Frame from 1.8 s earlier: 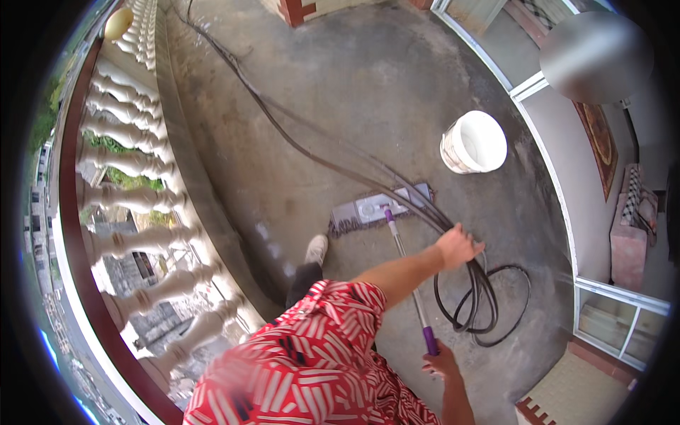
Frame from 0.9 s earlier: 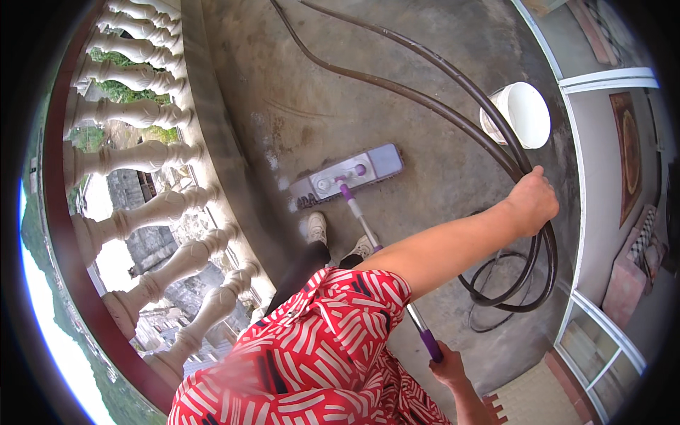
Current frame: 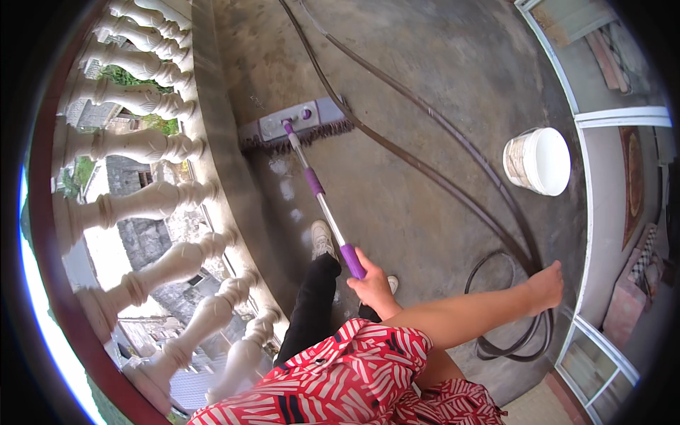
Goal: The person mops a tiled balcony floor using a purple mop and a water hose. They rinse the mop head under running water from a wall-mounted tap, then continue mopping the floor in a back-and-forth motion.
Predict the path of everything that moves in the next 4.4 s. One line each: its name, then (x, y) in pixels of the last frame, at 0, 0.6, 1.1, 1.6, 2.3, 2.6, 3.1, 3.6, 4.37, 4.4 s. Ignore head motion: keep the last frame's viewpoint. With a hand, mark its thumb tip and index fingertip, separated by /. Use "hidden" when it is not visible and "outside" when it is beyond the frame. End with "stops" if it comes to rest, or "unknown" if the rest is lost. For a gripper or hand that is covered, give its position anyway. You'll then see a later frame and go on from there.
purple flat mop: (308, 170) (257, 77) (246, 20) outside outside outside outside outside outside outside
black water hose: (525, 255) (292, 2) (292, 2) (292, 2) (292, 2) (292, 2) (292, 2) (292, 2) (284, 5) (282, 7)
left hand: (535, 302)/(548, 293) (292, 120)/(294, 133) (279, 50)/(278, 51) outside outside outside outside outside outside outside
right hand: (353, 281)/(359, 250) (272, 156)/(283, 131) (262, 55)/(267, 41) outside outside outside outside outside outside outside

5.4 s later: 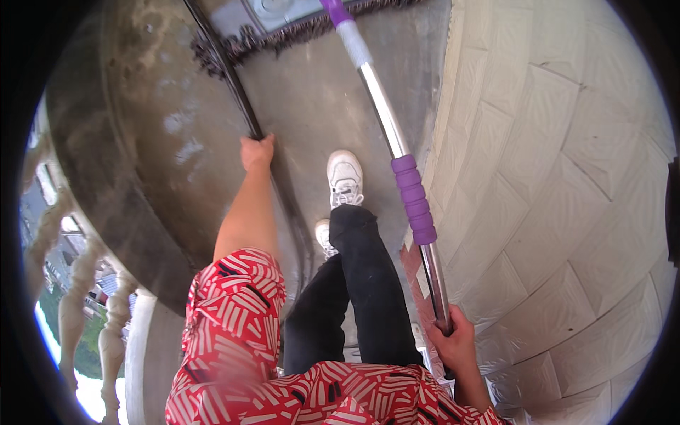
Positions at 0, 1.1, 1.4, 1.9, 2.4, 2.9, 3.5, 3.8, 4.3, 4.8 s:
purple flat mop: (385, 112) (299, 154) (217, 246) (237, 239) (147, 204) hidden hidden hidden hidden hidden
black water hose: (256, 136) (120, 216) (129, 198) (120, 201) (113, 217) (144, 230) (141, 163) (167, 53) hidden hidden
left hand: (272, 136)/(255, 138) (108, 255)/(99, 246) (113, 257)/(105, 247) (111, 261)/(106, 252) (108, 276)/(101, 265) (120, 283)/(112, 272) (134, 298)/(125, 286) (100, 277)/(97, 260) (41, 199)/(49, 184) unknown
right hand: (429, 325)/(437, 309) (387, 355)/(391, 328) (335, 373)/(333, 353) (334, 374)/(338, 351) (241, 345)/(244, 319) (78, 200)/(81, 144) unknown

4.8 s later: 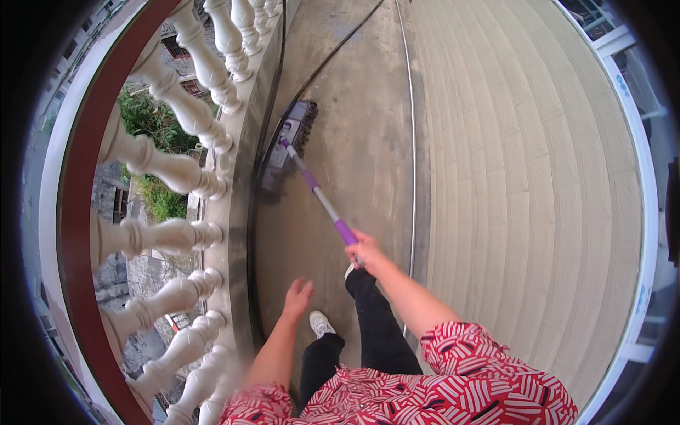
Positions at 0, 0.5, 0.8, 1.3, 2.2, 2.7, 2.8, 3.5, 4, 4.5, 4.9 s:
purple flat mop: (307, 175) (309, 150) (317, 81) (351, 69) (441, 28) (399, 12) (375, 12) (322, 32) (331, 8) outside outside
left hand: (310, 284)/(304, 279) (341, 215)/(334, 213) (332, 124)/(328, 124) (372, 117)/(373, 119) (487, 71)/(486, 72) (449, 54)/(444, 54) (423, 54)/(421, 53) (346, 67)/(342, 62) (351, 35)/(350, 31) outside outside
right hand: (347, 250)/(346, 229) (345, 258)/(348, 235) (328, 149)/(335, 134) (370, 130)/(379, 124) (513, 62)/(505, 63) (480, 60)/(470, 56) (454, 56)/(444, 52) (353, 45)/(356, 45) (362, 17)/(364, 18) outside outside

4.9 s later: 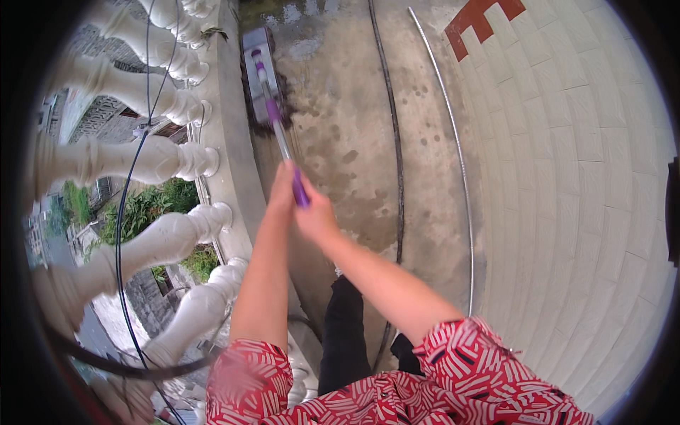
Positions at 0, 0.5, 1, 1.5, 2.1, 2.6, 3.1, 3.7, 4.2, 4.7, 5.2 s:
purple flat mop: (272, 109) (298, 32) (385, 93) (424, 253) (387, 164) (353, 25) outside outside outside outside outside
left hand: (288, 163)/(298, 170) (299, 160)/(305, 167) (370, 117)/(387, 129) (482, 302)/(474, 308) (405, 208)/(406, 212) (394, 90)/(379, 85) outside (418, 16)/(413, 20) unknown
right hand: (298, 198)/(301, 170) (319, 91)/(326, 68) (436, 230)/(424, 200) (528, 377)/(516, 352) (476, 296)/(458, 267) (411, 104)/(401, 99) outside outside/(427, 5) outside outside outside

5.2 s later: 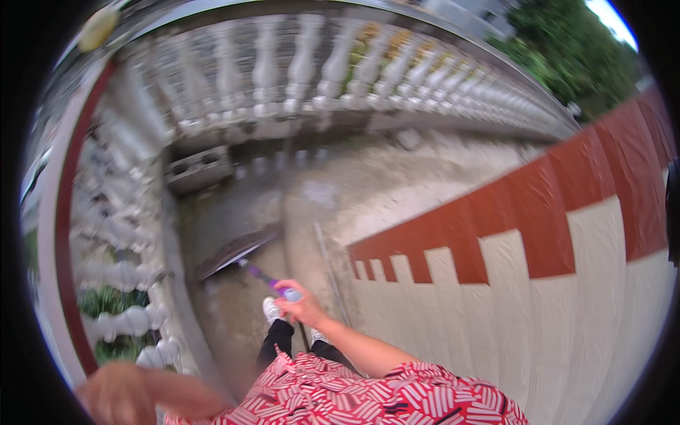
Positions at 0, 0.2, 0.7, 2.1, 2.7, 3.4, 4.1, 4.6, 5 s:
purple flat mop: (256, 273) (294, 285) (243, 272) (260, 127) (417, 101) (437, 151) (434, 158) (436, 155) (431, 146)
white face mask: hidden (331, 392) hidden (231, 334) (259, 207) (307, 91) (291, 74) hidden hidden
left hand: outside/(111, 418) (226, 307)/(235, 276) outside/(497, 415) (202, 355)/(223, 350) (269, 215)/(277, 210) (303, 92)/(308, 98) (300, 81)/(297, 80) (323, 148)/(316, 155) (329, 175)/(320, 186)
right hand: (282, 301)/(281, 286) (292, 295)/(291, 280) (292, 275)/(291, 263) (280, 63)/(282, 65) (432, 71)/(434, 74) (443, 150)/(446, 151) (460, 162)/(461, 161) (464, 146)/(464, 148) (443, 132)/(444, 134)

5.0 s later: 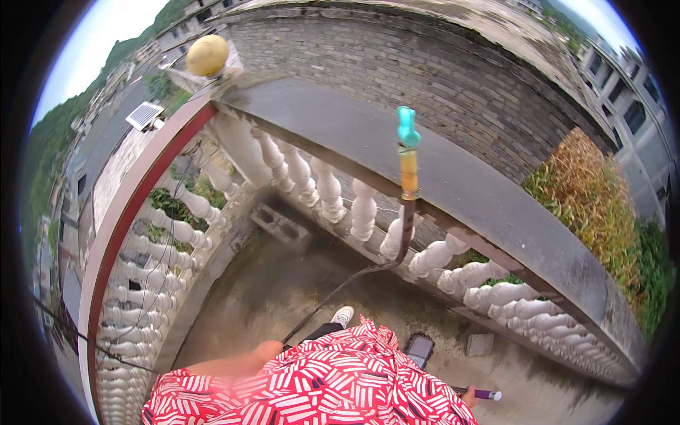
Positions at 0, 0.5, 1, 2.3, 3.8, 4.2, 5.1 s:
purple flat mop: (446, 386) hidden hidden (484, 422) hidden (634, 89) (613, 169)
turquoise tap: (408, 130) (408, 130) (408, 130) (408, 130) (422, 132) (439, 116) (428, 120)
left hand: (286, 358)/(279, 355) (305, 352)/(310, 344) (324, 341)/(324, 342) (393, 324)/(401, 316) (429, 138)/(425, 106) (442, 123)/(451, 102) (417, 87)/(418, 101)
right hand: (471, 384)/(471, 385) (452, 318)/(454, 319) (404, 282)/(407, 281) outside unknown

